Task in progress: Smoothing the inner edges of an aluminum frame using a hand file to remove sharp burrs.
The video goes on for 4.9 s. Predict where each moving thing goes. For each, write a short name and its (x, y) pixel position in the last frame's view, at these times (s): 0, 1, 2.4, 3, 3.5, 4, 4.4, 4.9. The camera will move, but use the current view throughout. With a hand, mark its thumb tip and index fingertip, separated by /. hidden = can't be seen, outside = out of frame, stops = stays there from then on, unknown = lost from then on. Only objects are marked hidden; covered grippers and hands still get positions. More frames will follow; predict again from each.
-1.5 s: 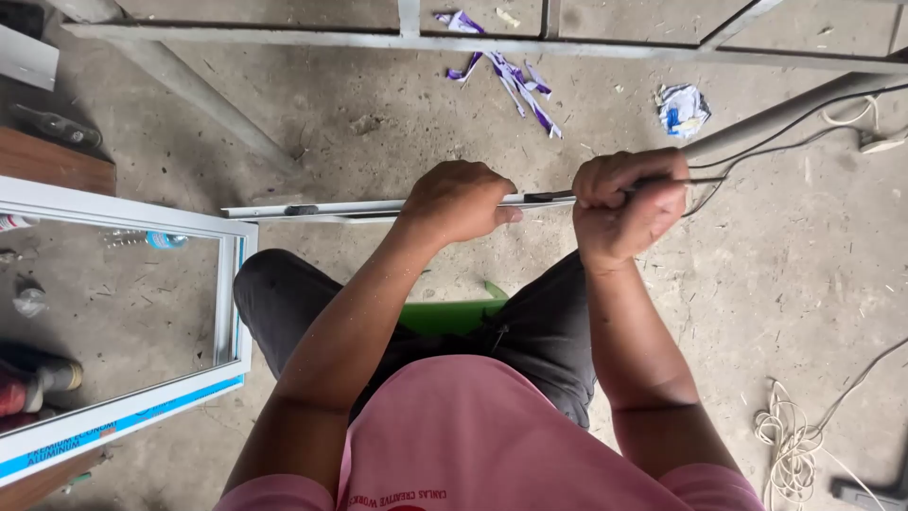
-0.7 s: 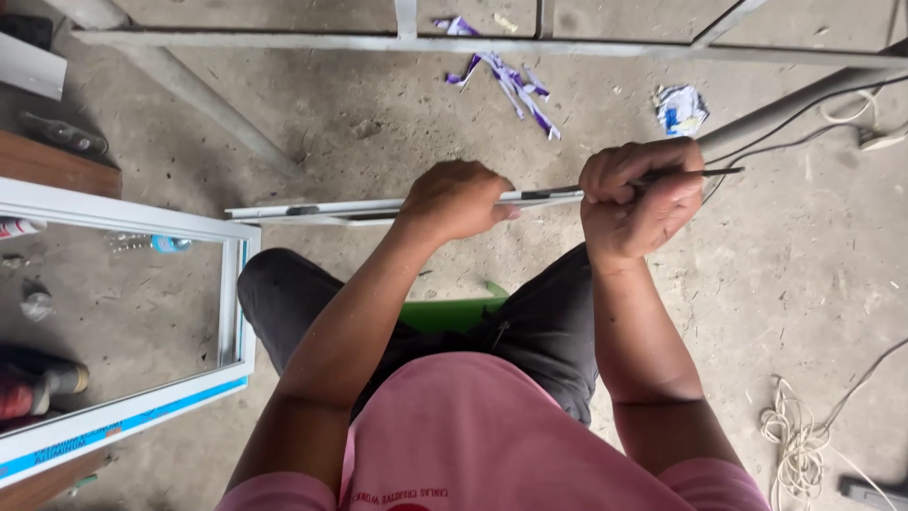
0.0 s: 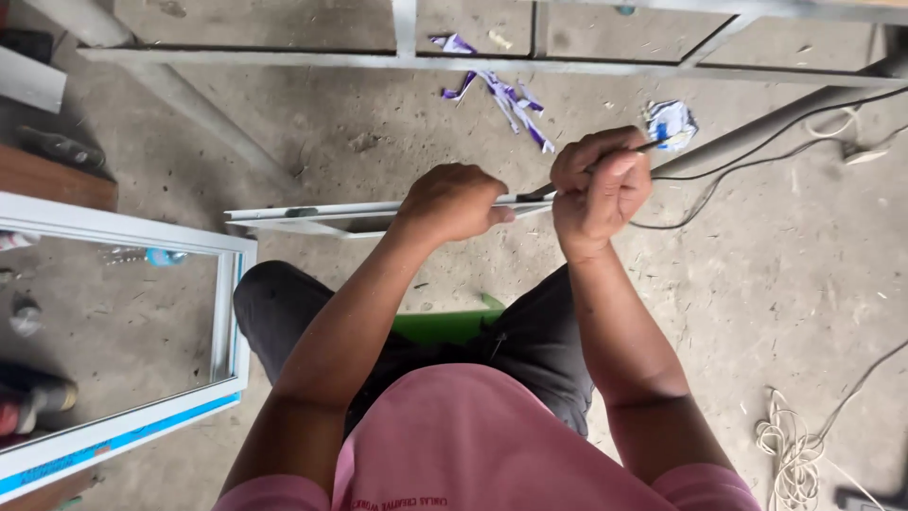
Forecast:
white aluminum frame with blue film: (394, 214) (394, 209) (397, 229) (415, 281) (413, 277) (399, 258) (400, 238) (401, 235)
flat metal hand file: (599, 169) (615, 166) (634, 212) (700, 300) (645, 300) (631, 280) (595, 242) (608, 220)
left hand: (507, 218)/(499, 203) (505, 208)/(497, 204) (503, 236)/(495, 224) (502, 297)/(503, 273) (511, 293)/(502, 271) (512, 266)/(496, 259) (507, 245)/(503, 235) (510, 242)/(497, 237)
right hand: (640, 156)/(584, 166) (686, 153)/(630, 150) (724, 219)/(654, 198) (805, 349)/(751, 315) (731, 343)/(656, 318) (704, 310)/(633, 284) (652, 273)/(582, 256) (662, 230)/(594, 223)

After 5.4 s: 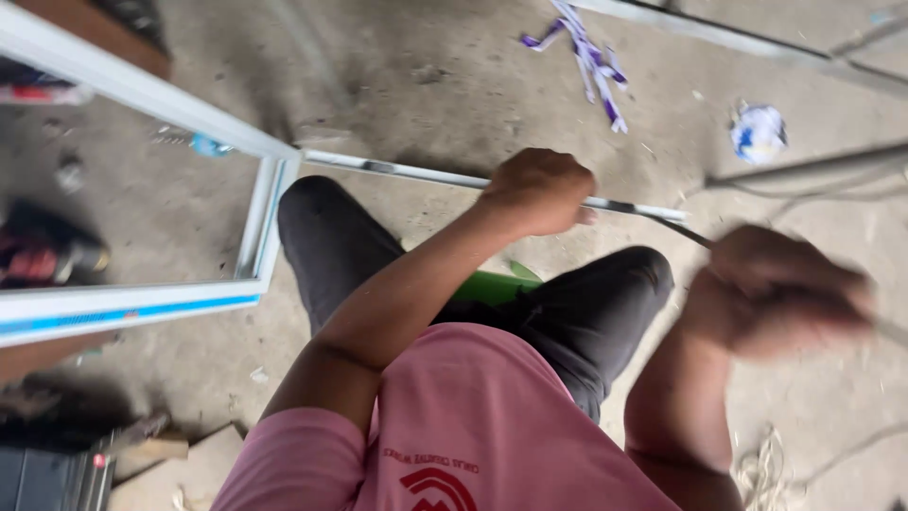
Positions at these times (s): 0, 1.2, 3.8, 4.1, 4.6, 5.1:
white aluminum frame with blue film: (475, 182) (560, 159) hidden hidden hidden hidden
white aluminum frame with blue film: hidden hidden hidden hidden (469, 83) (455, 125)
flat metal hand file: (766, 270) (876, 403) (612, 299) (519, 223) (636, 219) (650, 196)
left hand: (597, 217)/(575, 198) (633, 156)/(562, 159) unknown
right hand: (812, 292)/(814, 283) outside/(898, 396) (585, 302)/(575, 298) (444, 234)/(487, 138) (643, 165)/(642, 192) (654, 169)/(645, 173)

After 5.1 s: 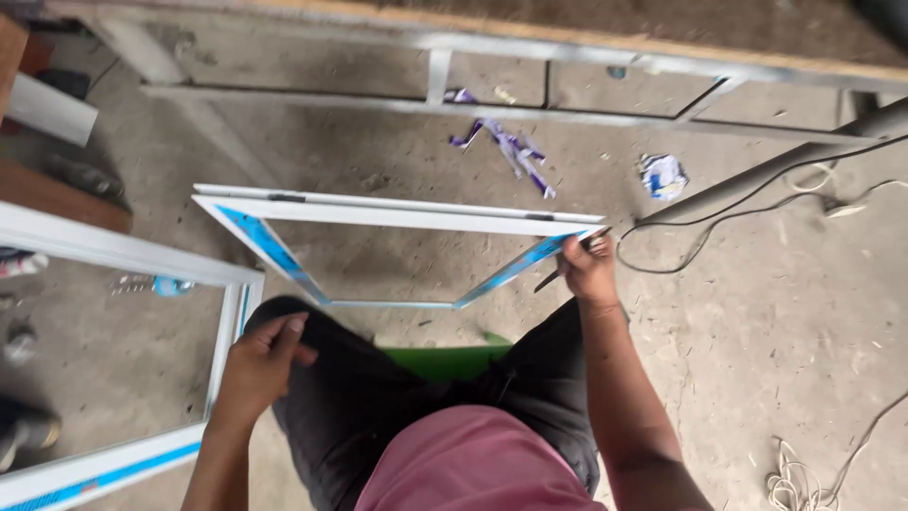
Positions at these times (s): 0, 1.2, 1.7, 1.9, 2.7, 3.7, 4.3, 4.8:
white aluminum frame with blue film: (397, 234) (425, 311) (417, 301) (414, 301) (415, 293) (418, 287) (409, 294) (420, 299)
flat metal hand file: (573, 258) (728, 314) (645, 293) (623, 266) (603, 259) (607, 253) (612, 270) (658, 281)
left hand: (301, 326)/(303, 323) (535, 316)/(518, 306) (539, 306)/(506, 304) (539, 306)/(507, 305) (537, 296)/(510, 298) (541, 297)/(514, 295) (543, 293)/(518, 290) (539, 313)/(511, 314)
right hand: (569, 237)/(564, 241) (869, 384)/(784, 374) (749, 348)/(653, 306) (703, 281)/(627, 287) (677, 268)/(613, 267) (672, 268)/(612, 267) (682, 278)/(618, 270) (753, 301)/(682, 300)

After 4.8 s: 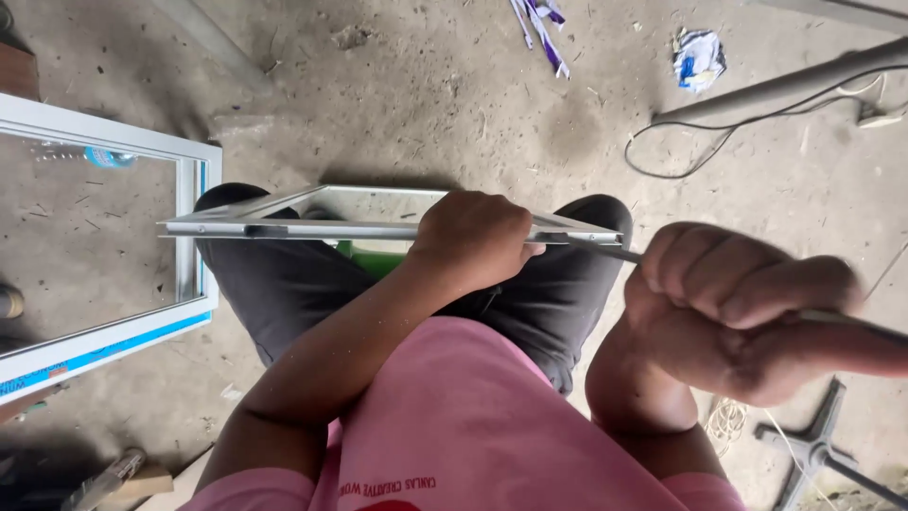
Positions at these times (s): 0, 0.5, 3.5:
white aluminum frame with blue film: (394, 224) (386, 222) (388, 245)
flat metal hand file: (724, 285) (672, 259) (644, 317)
left hand: (535, 252)/(501, 249) (536, 243)/(507, 239) (494, 269)/(494, 284)
right hand: (874, 358)/(749, 315) (792, 324)/(679, 279) (684, 371)/(683, 391)

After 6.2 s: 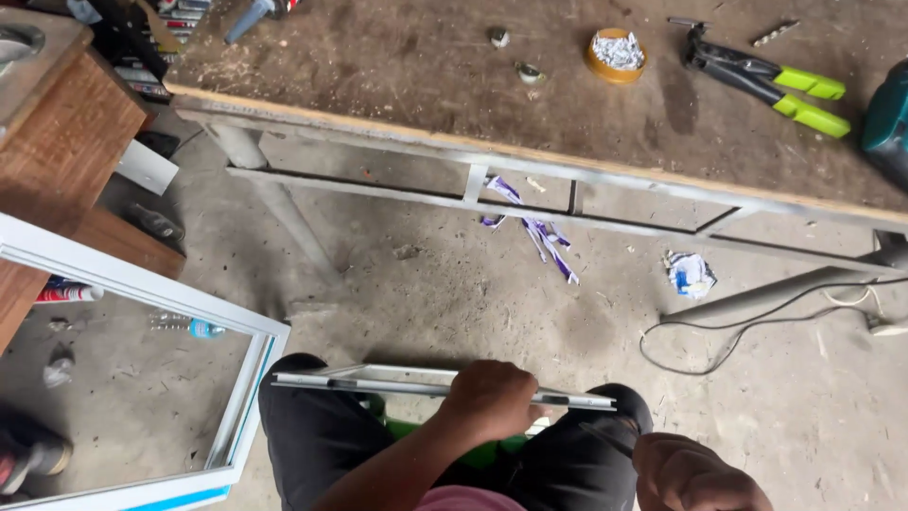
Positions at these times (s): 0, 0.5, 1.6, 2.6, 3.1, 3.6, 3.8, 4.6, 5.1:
white aluminum frame with blue film: (433, 386) (433, 392) (430, 386) (428, 385) (430, 383) (430, 373) (435, 366) (433, 380) (432, 382)
flat metal hand file: (660, 463) (628, 450) (607, 450) (699, 420) (628, 410) (605, 389) (624, 401) (593, 371) (593, 375)
left hand: (545, 409)/(517, 404) (550, 420)/(517, 410) (540, 412)/(519, 407) (545, 411)/(521, 404) (544, 410)/(516, 401) (536, 390)/(522, 387) (540, 388)/(524, 386) (539, 391)/(524, 387) (543, 397)/(523, 393)
right hand: outside (701, 495)/(636, 493) (640, 474)/(589, 472) outside/(770, 501) (688, 442)/(656, 414) (653, 414)/(625, 394) (669, 415)/(634, 395) (616, 364)/(610, 371) (634, 376)/(629, 376)

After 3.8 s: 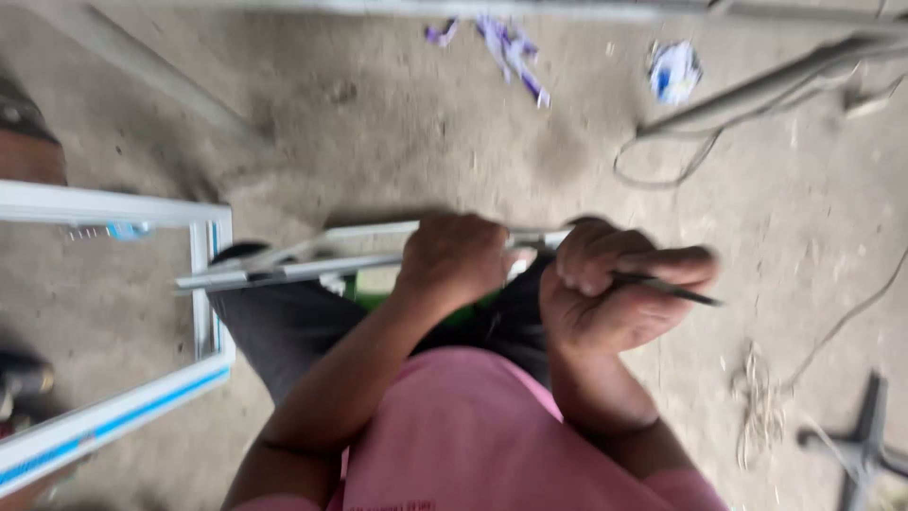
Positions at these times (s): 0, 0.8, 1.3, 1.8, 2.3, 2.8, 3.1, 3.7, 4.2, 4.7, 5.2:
white aluminum frame with blue film: (386, 253) (386, 269) (387, 271) (388, 272) (382, 269) (378, 272) (386, 265) (386, 269) (388, 263) stops
flat metal hand file: (617, 275) (577, 240) (577, 246) (669, 316) (632, 297) (589, 274) (592, 260) (605, 264) (615, 259) (586, 264) (623, 276)
left hand: (513, 258)/(494, 256) (512, 264)/(495, 258) (517, 268)/(494, 265) (523, 281)/(488, 273) (523, 274)/(490, 270) (514, 268)/(495, 264) (522, 268)/(490, 270) (525, 270)/(494, 267) (517, 272)/(495, 265) (524, 267)/(497, 262) (526, 262)/(497, 256)
right hand: (676, 288)/(629, 265) (608, 230)/(598, 236) (630, 242)/(621, 240) (789, 360)/(677, 333) (716, 322)/(625, 309) (686, 295)/(593, 285) (671, 284)/(596, 280) (687, 271)/(603, 272) (685, 278)/(601, 272) (663, 290)/(590, 283) (707, 298)/(620, 278)

